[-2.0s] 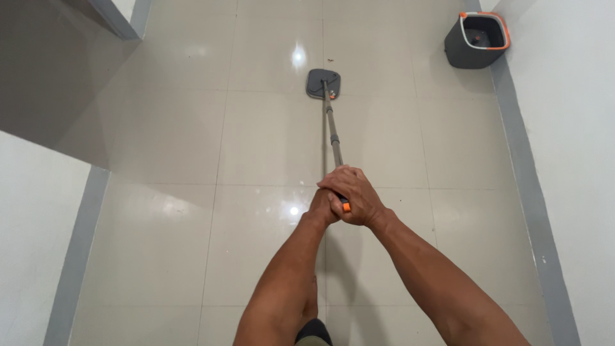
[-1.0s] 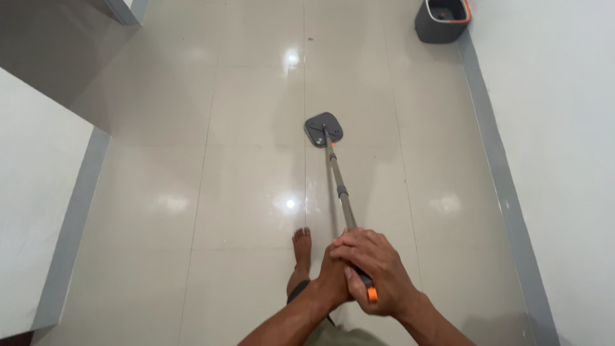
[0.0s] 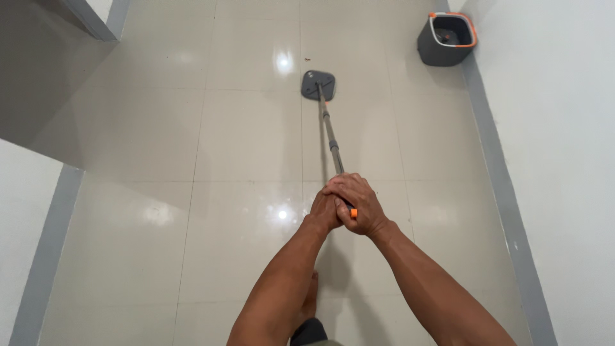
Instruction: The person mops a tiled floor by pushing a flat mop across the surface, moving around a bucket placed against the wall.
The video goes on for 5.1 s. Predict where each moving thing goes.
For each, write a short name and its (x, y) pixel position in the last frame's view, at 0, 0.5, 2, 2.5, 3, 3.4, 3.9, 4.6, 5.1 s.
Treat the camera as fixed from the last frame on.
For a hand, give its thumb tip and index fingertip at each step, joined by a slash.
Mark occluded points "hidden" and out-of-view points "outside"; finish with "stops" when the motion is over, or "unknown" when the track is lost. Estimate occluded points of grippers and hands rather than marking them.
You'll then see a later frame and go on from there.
gray flat mop with long handle: (331, 133) (338, 209) (307, 135) (318, 194) (313, 189) (314, 127) (311, 152) (306, 209) (298, 143)
left hand: (356, 207)/(353, 197) (366, 309)/(360, 284) (334, 207)/(333, 192) (342, 278)/(335, 258) (347, 252)/(345, 235) (341, 181)/(338, 166) (340, 222)/(339, 202) (353, 301)/(355, 274) (328, 232)/(331, 217)
right hand: (340, 202)/(328, 191) (365, 325)/(349, 308) (317, 212)/(302, 195) (334, 302)/(316, 281) (321, 293)/(309, 274) (323, 183)/(309, 171) (324, 230)/(309, 212) (321, 330)/(307, 303) (312, 234)/(297, 216)

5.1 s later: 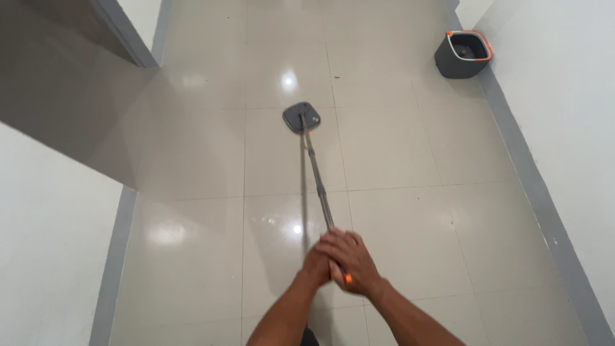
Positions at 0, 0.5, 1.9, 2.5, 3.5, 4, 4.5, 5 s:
gray flat mop with long handle: (317, 175) (317, 157) (299, 164) (295, 179) (294, 216) (284, 150) (280, 198) (278, 273)
left hand: (348, 261)/(349, 246) (346, 220)/(343, 212) (326, 240)/(329, 222) (325, 253)/(324, 236) (334, 307)/(332, 289) (311, 218)/(313, 203) (317, 271)/(317, 255) outside/(324, 342)
right hand: (334, 264)/(320, 247) (333, 214)/(321, 200) (314, 242)/(299, 227) (308, 255)/(296, 237) (314, 329)/(296, 301) (296, 216)/(284, 202) (295, 278)/(284, 258) outside

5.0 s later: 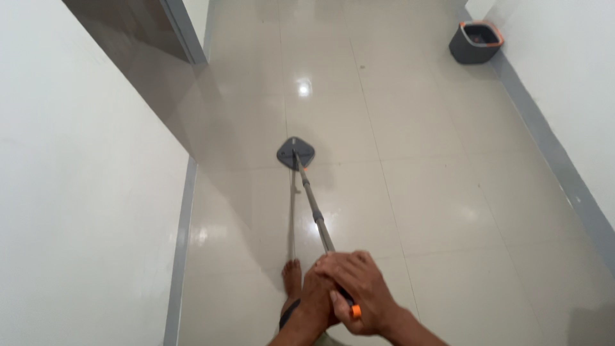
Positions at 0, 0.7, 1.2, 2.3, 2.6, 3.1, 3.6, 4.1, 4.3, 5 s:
gray flat mop with long handle: (312, 201) (295, 123) (289, 105) (291, 171) (287, 131) (282, 107) (281, 152) (282, 183) (284, 176) (274, 116)
left hand: (356, 299)/(352, 267) (324, 195)/(327, 181) (319, 166)/(319, 154) (336, 248)/(335, 234) (318, 202)/(318, 189) (309, 173)/(310, 158) (314, 226)/(311, 213) (330, 268)/(325, 248) (331, 262)/(329, 242) (301, 183)/(302, 168)
right hand: (338, 297)/(321, 267) (312, 187)/(300, 171) (302, 154)/(293, 143) (314, 259)/(296, 234) (301, 192)/(288, 172) (294, 161)/(285, 149) (294, 224)/(283, 206) (305, 273)/(288, 245) (309, 269)/(288, 241) (284, 171)/(275, 159)

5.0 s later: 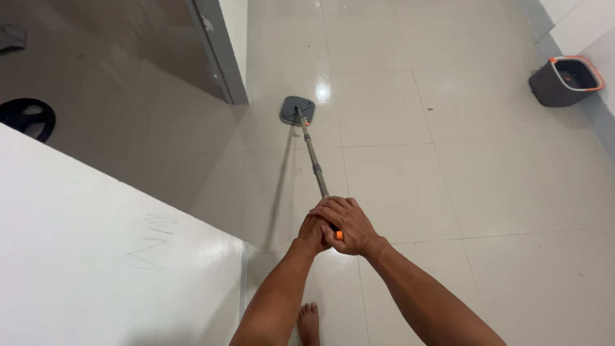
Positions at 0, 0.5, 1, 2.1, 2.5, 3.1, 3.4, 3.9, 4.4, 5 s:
gray flat mop with long handle: (312, 155) (307, 198) (303, 291) (295, 185) (288, 231) (286, 299) (284, 280) (277, 201) (286, 225) (284, 286)
left hand: (338, 230)/(340, 212) (339, 271)/(340, 252) outside (329, 259)/(330, 238) (328, 301)/(328, 285) outside outside (330, 264)/(327, 255) (333, 290)/(332, 277) outside
right hand: (323, 230)/(313, 213) (322, 287)/(310, 265) outside (309, 273)/(299, 252) (305, 328)/(293, 303) outside outside (305, 284)/(292, 264) (312, 314)/(299, 291) outside

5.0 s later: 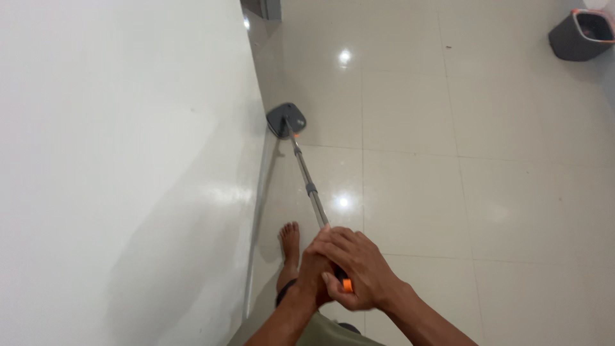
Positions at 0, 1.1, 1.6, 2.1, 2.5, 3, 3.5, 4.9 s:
gray flat mop with long handle: (305, 171) (292, 97) (309, 152) (314, 181) (301, 137) (295, 98) (297, 125) (294, 103)
left hand: (356, 263)/(353, 246) (323, 172)/(324, 161) (350, 231)/(348, 222) (370, 280)/(364, 263) (350, 226)/(348, 216) (336, 169)/(335, 166) (339, 192)/(340, 194) (335, 174)/(336, 170)
right hand: (330, 277)/(313, 249) (307, 165)/(298, 151) (329, 235)/(319, 211) (346, 288)/(330, 258) (329, 220)/(317, 196) (317, 163)/(308, 144) (320, 202)/(310, 178) (317, 172)/(305, 151)

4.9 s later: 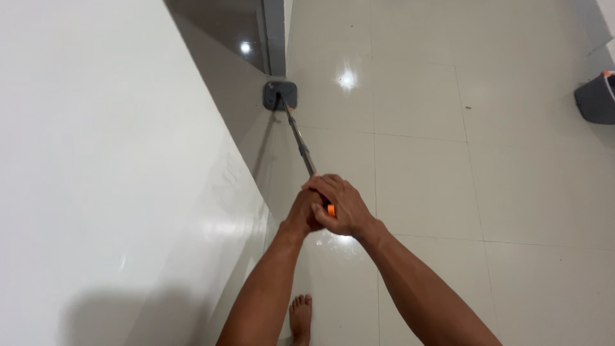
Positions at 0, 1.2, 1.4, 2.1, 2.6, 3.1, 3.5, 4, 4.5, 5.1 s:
gray flat mop with long handle: (298, 136) (311, 230) (310, 215) (308, 147) (308, 208) (308, 248) (306, 209) (304, 184) (303, 250) (310, 241)
left hand: (337, 208)/(338, 204) (348, 331)/(351, 319) (347, 315)/(356, 290) (333, 227)/(336, 220) (337, 284)/(337, 278) outside/(351, 335) (344, 300)/(345, 285) (337, 272)/(336, 264) outside/(340, 340) (338, 340)/(330, 308)
right hand: (318, 211)/(307, 188) outside/(316, 318) (321, 329)/(312, 295) (312, 229)/(306, 210) (311, 307)/(304, 279) outside (318, 322)/(306, 292) (313, 272)/(307, 248) outside/(304, 342) outside/(289, 342)

